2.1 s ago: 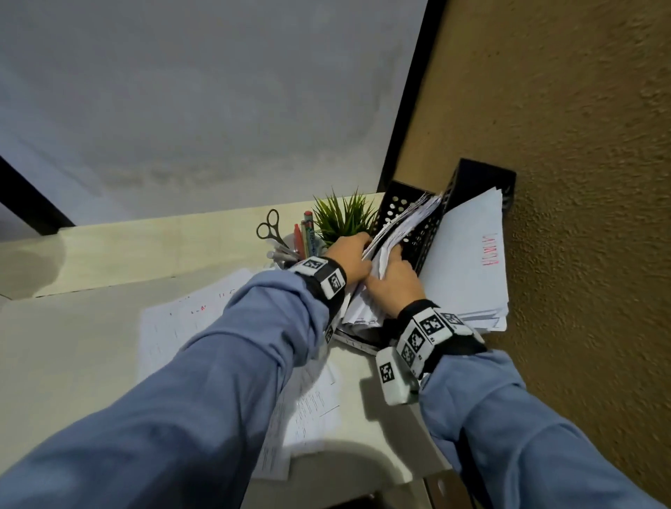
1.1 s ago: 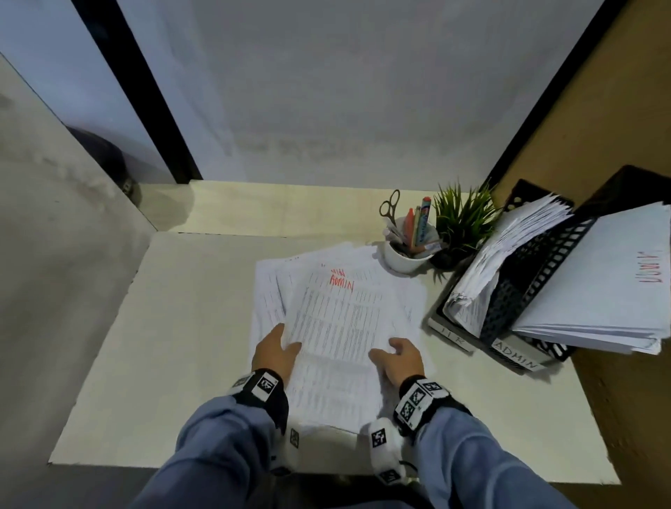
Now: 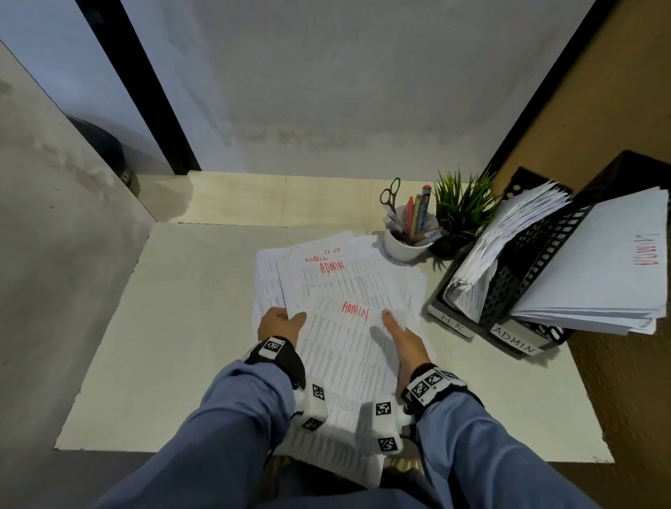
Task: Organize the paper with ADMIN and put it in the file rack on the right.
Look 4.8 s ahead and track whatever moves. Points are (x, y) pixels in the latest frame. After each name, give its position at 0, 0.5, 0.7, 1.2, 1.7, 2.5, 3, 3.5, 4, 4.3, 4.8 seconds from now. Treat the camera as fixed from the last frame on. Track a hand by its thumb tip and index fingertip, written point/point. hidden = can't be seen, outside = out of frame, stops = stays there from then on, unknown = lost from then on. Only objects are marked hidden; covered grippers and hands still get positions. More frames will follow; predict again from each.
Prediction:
printed sheets marked ADMIN: (346, 378) (348, 365) (346, 344) (347, 332) (349, 332) (344, 343) (340, 330) (356, 254) (354, 285) (417, 257) outside
left hand: (302, 313)/(292, 317) (276, 299)/(278, 304) (281, 302)/(285, 301) (265, 303)/(268, 296) (272, 306)/(274, 296) (256, 316)/(263, 308) (280, 284)/(296, 293) (325, 249)/(310, 230) (325, 282)/(321, 275) (374, 271)/(385, 266) (642, 215)/(648, 237)
right hand: (377, 311)/(375, 321) (409, 323)/(403, 314) (391, 314)/(397, 304) (407, 310)/(410, 300) (400, 314)/(403, 297) (416, 324)/(399, 306) (402, 299)/(402, 292) (395, 249)/(409, 232) (381, 291)/(382, 286) (481, 266)/(484, 251) (609, 297)/(613, 296)

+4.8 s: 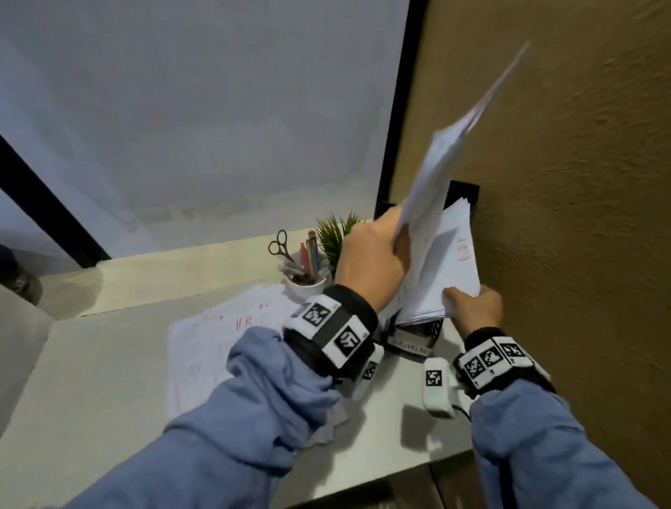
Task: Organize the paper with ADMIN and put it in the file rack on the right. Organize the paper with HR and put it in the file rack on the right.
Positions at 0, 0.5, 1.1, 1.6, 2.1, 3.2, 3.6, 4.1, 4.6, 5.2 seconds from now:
printed sheets marked ADMIN: (432, 199) (462, 239) (440, 267) stops
printed sheets marked HR: (246, 341) (246, 341) (246, 341) (246, 341) (228, 386) (252, 388) (223, 403) (237, 404) (236, 404) (189, 313)
thick stack of ADMIN papers: (449, 268) (468, 254) hidden hidden hidden hidden hidden hidden hidden hidden
left hand: (399, 228)/(405, 243) (424, 281)/(432, 254) (357, 317)/(359, 314) (230, 379)/(203, 383) (224, 405)/(196, 391) (198, 393)/(204, 387) (200, 413)/(207, 403) (191, 393)/(177, 395) (187, 408)/(192, 401) (184, 327)/(166, 318)
right hand: (447, 290)/(454, 289) (466, 256)/(468, 256) (444, 246)/(440, 215) (308, 375)/(303, 371) (291, 377)/(294, 365) (331, 384)/(324, 369) (320, 326)/(314, 336) (307, 377)/(307, 368) (305, 379)/(300, 369) (280, 310)/(276, 293)

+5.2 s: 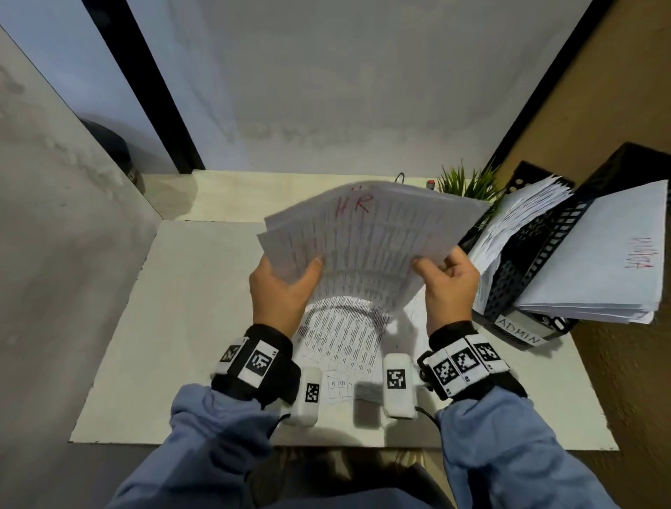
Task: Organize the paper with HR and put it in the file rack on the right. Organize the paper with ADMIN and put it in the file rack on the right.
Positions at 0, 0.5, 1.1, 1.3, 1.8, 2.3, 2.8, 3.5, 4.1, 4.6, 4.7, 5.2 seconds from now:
printed sheets marked HR: (365, 250) (357, 257) (503, 181) (540, 190) (538, 200) (521, 212) hidden hidden hidden hidden hidden hidden
printed sheets marked ADMIN: (346, 334) (346, 334) (346, 334) (346, 334) (346, 334) (346, 334) (351, 312) (353, 353) (355, 352) (354, 357) (355, 349) (349, 339)
thick stack of crumpled HR papers: (508, 226) (508, 226) (515, 220) (536, 221) (529, 217) (502, 232) stops
left hand: (317, 259)/(303, 245) (314, 273)/(316, 268) (448, 169)/(436, 187) (492, 176)/(486, 185) (516, 219)/(504, 212) (335, 263)/(335, 267) (315, 325)/(290, 316) (304, 336)/(301, 333) (283, 334)/(298, 318) (276, 324)/(292, 315) (280, 316)/(285, 314) (292, 308)/(285, 309)
right hand: (414, 263)/(421, 245) (417, 263)/(420, 247) (501, 252)/(498, 231) (530, 244)/(522, 212) (500, 248)/(510, 227) (435, 266)/(446, 281) (390, 324)/(396, 322) (393, 323)/(399, 315) (409, 322)/(410, 314) (397, 318)/(402, 304) (394, 322)/(400, 305) (389, 322)/(391, 305)

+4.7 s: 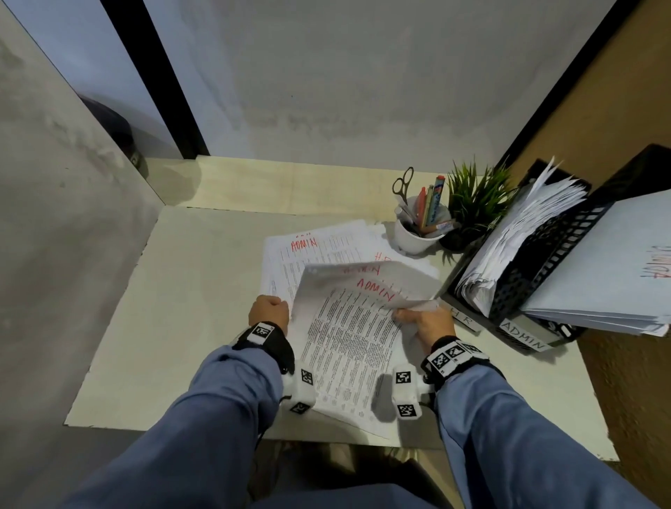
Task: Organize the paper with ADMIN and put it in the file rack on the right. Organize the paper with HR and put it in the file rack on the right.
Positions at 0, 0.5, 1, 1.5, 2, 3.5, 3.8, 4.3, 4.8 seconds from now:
printed sheets marked ADMIN: (354, 346) (349, 336) (354, 361) (353, 356) (364, 243) outside outside (623, 260) (623, 260)
left hand: (280, 308)/(285, 308) (292, 301)/(285, 302) (288, 293)/(282, 282) (285, 311)/(293, 309) (323, 245)/(315, 237) (638, 276)/outside (590, 297)/(624, 244) (462, 275)/(476, 255) (337, 319)/(317, 309)
right hand: (396, 320)/(402, 304) (390, 320)/(394, 303) (394, 332)/(396, 312) (396, 323)/(399, 307) (406, 236)/(415, 224) (655, 257)/(648, 241) outside (670, 247)/outside (429, 348)/(427, 344)

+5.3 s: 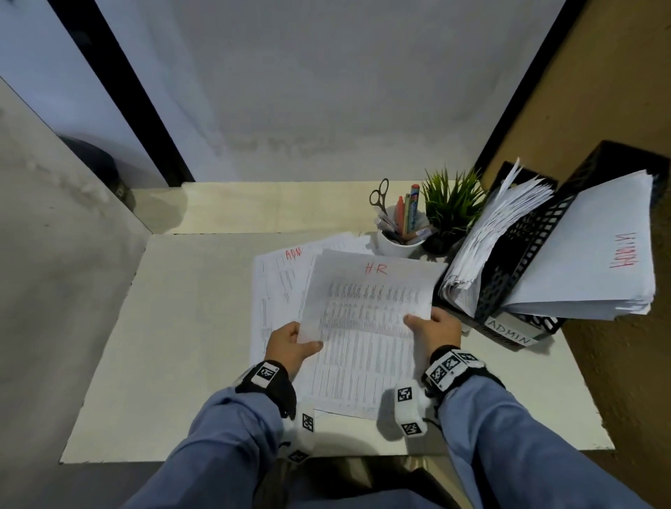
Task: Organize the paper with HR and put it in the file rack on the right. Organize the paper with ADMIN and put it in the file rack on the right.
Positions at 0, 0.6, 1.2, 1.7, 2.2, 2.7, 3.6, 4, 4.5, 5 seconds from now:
printed sheets marked HR: (365, 331) (360, 327) (348, 352) (353, 352) (354, 351) (349, 332) (344, 283) (374, 206) (502, 189) (522, 206)
thick stack of crumpled HR papers: (488, 233) (488, 233) (488, 233) (488, 233) (488, 233) (488, 233) (488, 233) (492, 224) (521, 221) (516, 210)
left hand: (323, 348)/(316, 333) (281, 320)/(283, 322) (299, 337)/(307, 332) (291, 331)/(280, 320) (284, 336)/(279, 329) (280, 343)/(285, 344) (311, 300)/(307, 292) (330, 210)/(327, 222) (454, 173)/(453, 174) (505, 221)/(484, 228)
right hand: (406, 321)/(410, 310) (413, 325)/(413, 315) (395, 332)/(398, 322) (400, 339)/(404, 327) (402, 341)/(406, 331) (393, 328)/(393, 315) (376, 297)/(383, 285) (465, 222)/(516, 220) (520, 256)/(517, 253) (494, 238)/(506, 227)

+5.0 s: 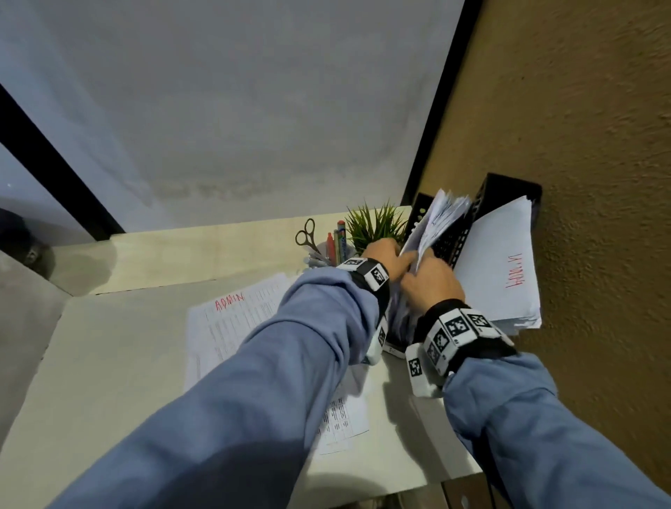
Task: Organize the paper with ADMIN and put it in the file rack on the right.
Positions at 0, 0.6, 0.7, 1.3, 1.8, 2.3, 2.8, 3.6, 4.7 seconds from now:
printed sheets marked ADMIN: (239, 327) (239, 327) (239, 327) (168, 401) (178, 453) (195, 459) (215, 449) (173, 395) (255, 280)
thick stack of crumpled HR papers: (428, 239) (401, 260) stops
left hand: (416, 252)/(401, 260) (228, 362)/(216, 369) (222, 376)/(204, 381) (200, 384)/(215, 378) (215, 403)/(230, 389) (227, 374)/(237, 364) (212, 399)/(232, 394) (170, 320)/(229, 322) (244, 293)/(244, 306)
right hand: (407, 269)/(420, 257) (328, 356)/(331, 358) (331, 377)/(337, 377) (320, 381)/(335, 367) (326, 373)/(325, 366) (339, 383)/(333, 380) (333, 370)/(331, 358) (319, 308)/(331, 289) (380, 278)/(382, 262)

